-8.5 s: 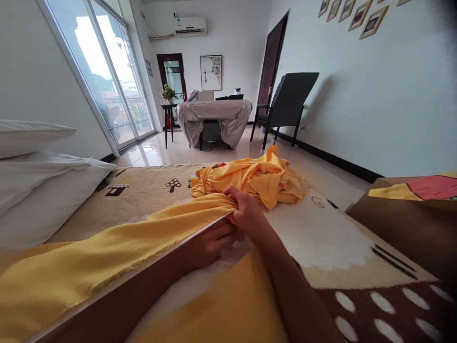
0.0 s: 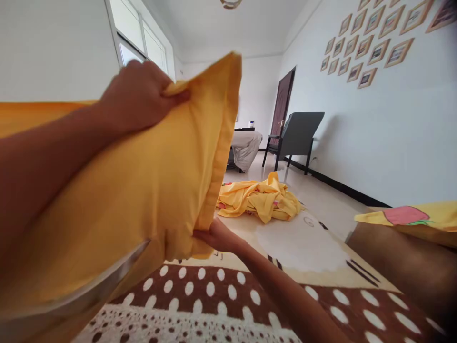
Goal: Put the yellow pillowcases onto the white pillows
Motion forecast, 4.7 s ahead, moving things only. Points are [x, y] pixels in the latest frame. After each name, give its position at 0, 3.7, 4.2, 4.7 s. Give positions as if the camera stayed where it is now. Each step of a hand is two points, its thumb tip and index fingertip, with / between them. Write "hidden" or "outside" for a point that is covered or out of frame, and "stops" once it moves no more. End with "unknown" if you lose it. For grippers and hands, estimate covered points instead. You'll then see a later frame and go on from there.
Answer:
yellow pillowcase: [114, 205] [118, 220] [127, 209] [133, 212]
white pillow: [89, 289] [121, 260] [113, 264] [127, 264]
left hand: [186, 90]/[154, 107] [221, 242]/[220, 243] [208, 232]/[206, 228] [220, 226]/[220, 225]
right hand: [192, 231]/[188, 229] [214, 257]/[211, 248] [220, 259]/[219, 253] [228, 247]/[220, 246]

